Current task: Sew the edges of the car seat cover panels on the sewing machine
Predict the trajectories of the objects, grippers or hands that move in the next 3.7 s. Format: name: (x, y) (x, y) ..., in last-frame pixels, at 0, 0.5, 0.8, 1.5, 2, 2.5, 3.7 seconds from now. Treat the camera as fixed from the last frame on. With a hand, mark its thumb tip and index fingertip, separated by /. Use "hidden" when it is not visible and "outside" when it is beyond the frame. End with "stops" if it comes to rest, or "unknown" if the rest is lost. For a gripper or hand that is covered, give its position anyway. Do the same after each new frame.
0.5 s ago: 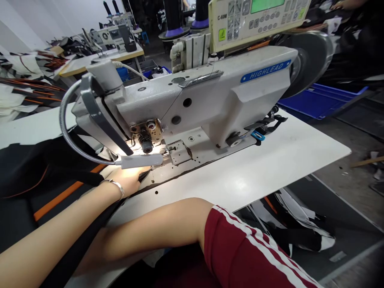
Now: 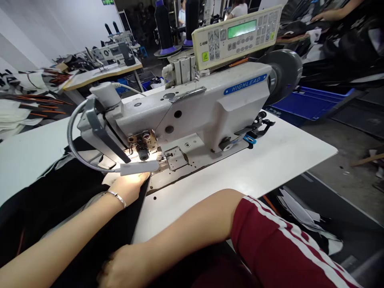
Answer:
black car seat cover with orange trim: (69, 212) (76, 219) (79, 219) (76, 218) (77, 223) (65, 244) (65, 251)
left hand: (133, 183)/(149, 173) (134, 184)/(147, 173) (134, 183)/(148, 172) (138, 181)/(146, 174) (139, 182)/(147, 173) (138, 192)/(142, 190) (133, 191)/(146, 181)

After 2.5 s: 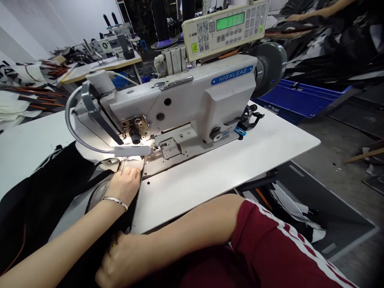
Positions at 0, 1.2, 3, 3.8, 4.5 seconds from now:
black car seat cover with orange trim: (66, 216) (66, 222) (60, 287) (84, 249) (93, 213)
left hand: (133, 177)/(137, 176) (128, 177)/(141, 169) (110, 202)/(119, 197) (130, 206)/(144, 191) (132, 187)/(143, 176)
right hand: (101, 268)/(111, 271) (116, 256)/(121, 262) (99, 275)/(96, 279) (144, 244)/(146, 249) (143, 217)/(143, 221)

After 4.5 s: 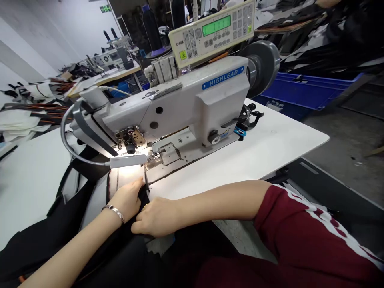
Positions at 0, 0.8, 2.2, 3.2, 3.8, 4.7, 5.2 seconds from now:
black car seat cover with orange trim: (93, 224) (89, 231) (96, 230) (90, 236) (85, 231) (100, 205) (92, 210)
left hand: (132, 196)/(144, 183) (137, 181)/(144, 174) (133, 197)/(140, 195) (125, 189)/(130, 191) (130, 194)/(143, 180) (137, 179)/(143, 173) (139, 173)/(140, 171)
right hand: (143, 227)/(143, 231) (144, 212)/(146, 215) (146, 204)/(145, 210) unknown

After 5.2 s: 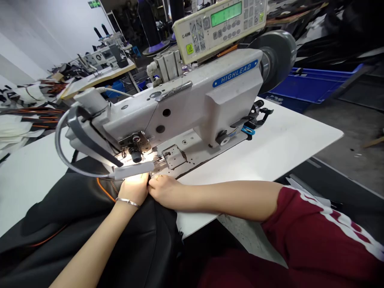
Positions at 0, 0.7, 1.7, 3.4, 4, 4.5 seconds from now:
black car seat cover with orange trim: (96, 224) (90, 244) (89, 244) (87, 241) (90, 266) (77, 256)
left hand: (144, 179)/(145, 177) (135, 225)/(145, 220) (135, 225)/(153, 202) unknown
right hand: (153, 192)/(152, 192) (163, 211)/(161, 211) (165, 207)/(161, 209) (157, 183)/(153, 184) (162, 187)/(157, 188) (162, 188)/(158, 188)

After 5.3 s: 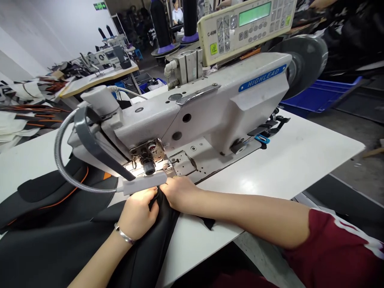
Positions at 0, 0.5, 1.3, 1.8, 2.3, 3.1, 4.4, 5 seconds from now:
black car seat cover with orange trim: (87, 232) (78, 233) (72, 267) (81, 227) (91, 224) (73, 218) (83, 186) (67, 206)
left hand: (153, 199)/(158, 193) (150, 196)/(156, 192) (156, 192)/(155, 188) (148, 190)/(148, 182) (151, 187)/(148, 184) (152, 193)/(157, 190) (122, 196)/(126, 181) (141, 189)/(141, 189)
right hand: (169, 196)/(164, 192) (164, 191)/(161, 189) (162, 190)/(161, 190) (159, 196)/(158, 192) (159, 196)/(159, 193) (155, 200)/(154, 190) (140, 222)/(142, 195) (143, 222)/(145, 202)

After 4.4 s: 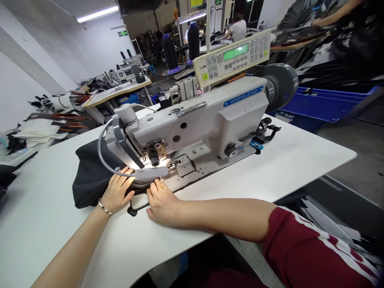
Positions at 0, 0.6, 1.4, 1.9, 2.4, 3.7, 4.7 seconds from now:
black car seat cover with orange trim: (105, 176) (95, 188) (100, 193) (96, 193) (95, 193) (98, 186) (93, 187)
left hand: (132, 188)/(136, 177) (148, 182)/(148, 182) (156, 186)/(159, 185) (155, 188)/(159, 191) (155, 189)/(160, 190) (152, 184)/(158, 184) (121, 211)/(115, 207)
right hand: (146, 210)/(148, 189) (148, 209)/(150, 194) (159, 217)/(159, 212) (164, 193)/(162, 189) (164, 193)/(164, 190) (161, 192)/(160, 185) (149, 211)/(134, 192)

